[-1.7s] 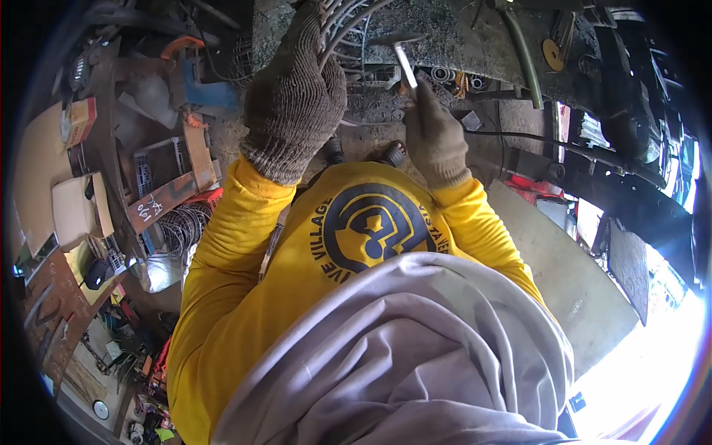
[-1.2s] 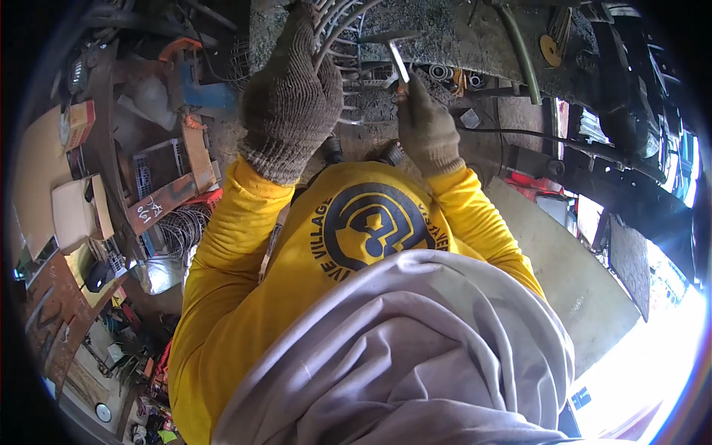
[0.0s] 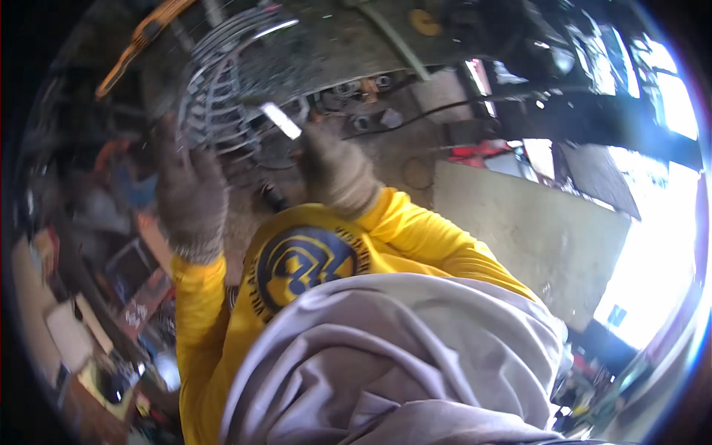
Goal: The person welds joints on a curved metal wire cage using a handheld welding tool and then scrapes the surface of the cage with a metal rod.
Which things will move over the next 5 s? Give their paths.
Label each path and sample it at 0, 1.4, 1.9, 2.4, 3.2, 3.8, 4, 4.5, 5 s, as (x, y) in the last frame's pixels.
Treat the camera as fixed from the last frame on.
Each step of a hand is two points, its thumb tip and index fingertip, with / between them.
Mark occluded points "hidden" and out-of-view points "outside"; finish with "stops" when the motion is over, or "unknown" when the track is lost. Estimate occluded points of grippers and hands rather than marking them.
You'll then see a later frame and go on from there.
curved metal wire cage: (222, 89) (214, 125) (216, 127) (218, 127) (216, 121) (217, 123) (217, 120) (215, 127) (215, 107)
T-shaped metal chipping hammer: (283, 121) (280, 128) (288, 133) (301, 125) (300, 115) (299, 128) (294, 124) (312, 127) (307, 105)
left hand: (201, 141)/(169, 113) (199, 149)/(166, 112) (202, 149)/(170, 113) (207, 144)/(173, 114) (208, 147)/(174, 119) (208, 147)/(172, 118) (209, 141)/(170, 115) (202, 150)/(169, 121) (199, 122)/(173, 99)
right hand: (293, 162)/(297, 125) (299, 160)/(297, 134) (312, 163)/(308, 138) (318, 157)/(313, 126) (318, 152)/(316, 120) (314, 162)/(312, 128) (317, 156)/(312, 131) (322, 159)/(321, 130) (318, 148)/(321, 127)

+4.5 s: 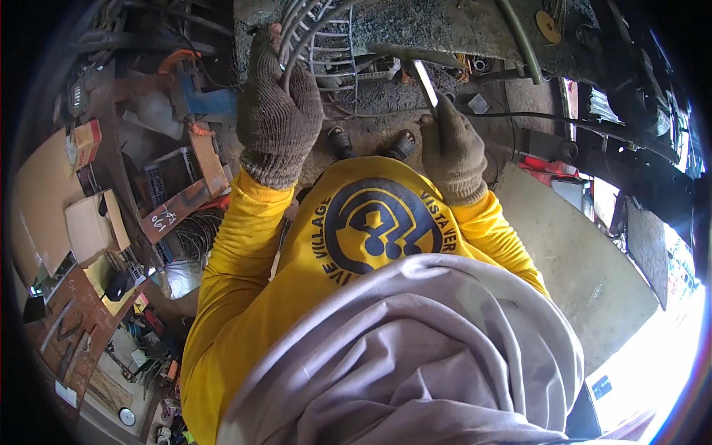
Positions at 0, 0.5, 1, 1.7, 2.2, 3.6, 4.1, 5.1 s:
curved metal wire cage: (325, 47) (330, 27) (329, 32) (333, 33) (332, 36) (334, 37) (334, 40) (340, 39)
T-shaped metal chipping hammer: (426, 83) (423, 60) (420, 64) (402, 73) (420, 74) (405, 90) (400, 95) (415, 85)
left hand: (302, 67)/(272, 26) (307, 37)/(281, 6) (308, 47)/(285, 13) (315, 49)/(285, 16) (312, 52)/(285, 19) (314, 62)/(283, 26) (313, 59)/(284, 25) (315, 59)/(289, 26)
right hand: (426, 119)/(435, 89) (425, 106)/(431, 87) (420, 106)/(426, 75) (415, 115)/(419, 87) (419, 117)/(434, 76) (422, 136)/(427, 102) (422, 135)/(427, 101) (429, 129)/(433, 100)

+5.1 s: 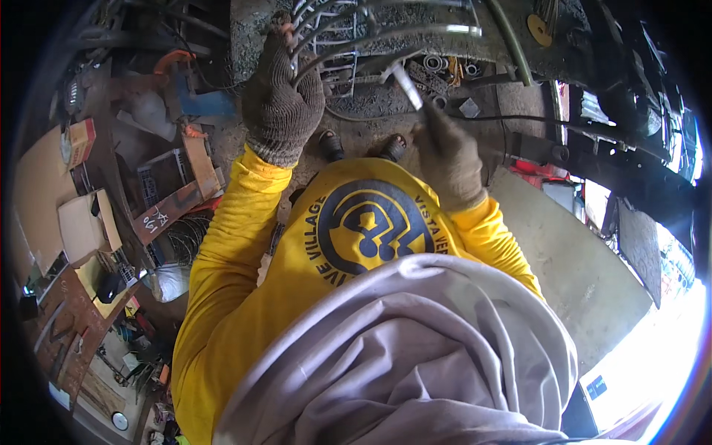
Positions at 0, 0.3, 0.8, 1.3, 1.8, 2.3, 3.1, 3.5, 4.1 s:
curved metal wire cage: (334, 40) (315, 39) (242, 52) (315, 23) (304, 21) (298, 42) (292, 64) (291, 61) (303, 54)
T-shaped metal chipping hammer: (407, 87) (475, 44) stops
welding electrode holder with rod: hidden hidden hidden hidden hidden hidden hidden (612, 118) (622, 151)
left hand: (308, 60)/(283, 27) (282, 58)/(254, 27) (229, 94)/(173, 63) (241, 57)/(255, 43) (245, 55)/(250, 52) (216, 34)/(213, 31) (215, 27)/(213, 39) (232, 19)/(220, 32) (277, 10)/(244, 24)
right hand: (421, 130)/(425, 102) (466, 68)/(460, 63) (464, 56)/(485, 44) (352, 208)/(334, 86) (318, 68)/(340, 40) (628, 75)/(614, 36) (593, 101)/(608, 132) (588, 100)/(591, 115) (626, 149)/(620, 137)

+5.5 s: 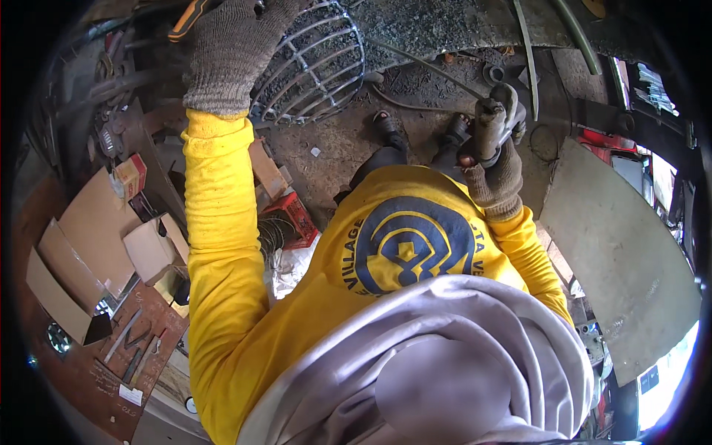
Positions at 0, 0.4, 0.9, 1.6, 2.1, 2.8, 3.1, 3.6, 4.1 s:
curved metal wire cage: (306, 61) (308, 63) (310, 63) (305, 70) (316, 64) (333, 55) stops
welding electrode holder with rod: (492, 125) (489, 127) (487, 125) (485, 124) (498, 129) (516, 137) (513, 134) (520, 132) (528, 129)
left hand: outside/(263, 3) outside outside outside outside outside outside outside outside
right hand: (461, 156)/(476, 124) (462, 156)/(476, 127) (461, 154)/(475, 127) (457, 156)/(472, 124) (478, 157)/(493, 125) (488, 169)/(507, 124) (480, 167)/(498, 131) (468, 152)/(490, 125) (491, 156)/(505, 123)

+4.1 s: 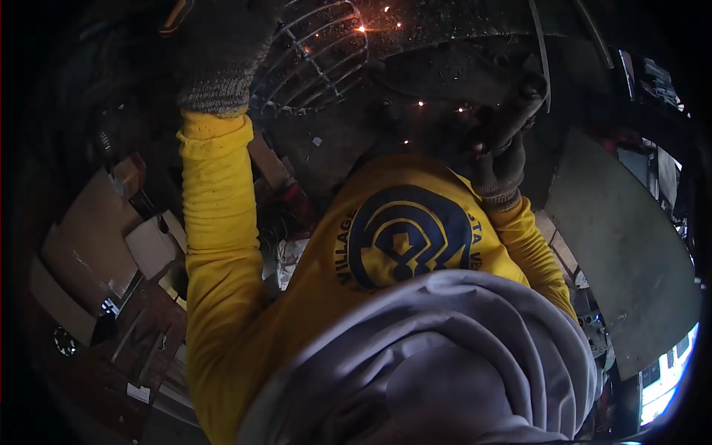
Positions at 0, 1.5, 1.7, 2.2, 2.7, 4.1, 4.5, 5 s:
welding electrode holder with rod: (513, 113) (506, 116) (499, 116) (491, 114) (489, 110) (487, 109) (505, 113) (486, 113)
right hand: (475, 141)/(490, 108) (473, 142)/(493, 88) (466, 147)/(485, 103) (458, 146)/(474, 121) (482, 136)/(473, 107) (456, 144)/(468, 117) (466, 142)/(475, 112) (454, 149)/(470, 122)

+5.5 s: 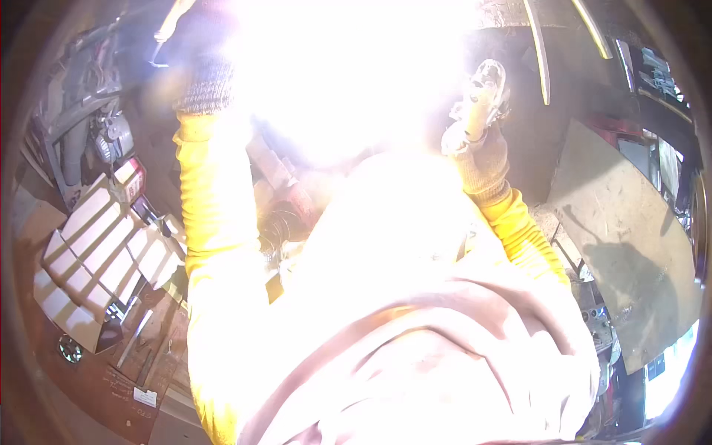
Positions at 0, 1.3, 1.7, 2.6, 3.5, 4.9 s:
curved metal wire cage: hidden (299, 52) (277, 54) (229, 91) (226, 114) (277, 91)
welding electrode holder with rod: (482, 102) (520, 100) (532, 113) (559, 81) hidden hidden
left hand: outside outside outside (157, 61)/(173, 64) (158, 95)/(165, 103) (198, 88)/(198, 88)
right hand: (447, 134)/(464, 106) (485, 131)/(492, 102) (493, 142)/(502, 115) (506, 102)/(529, 81) unknown

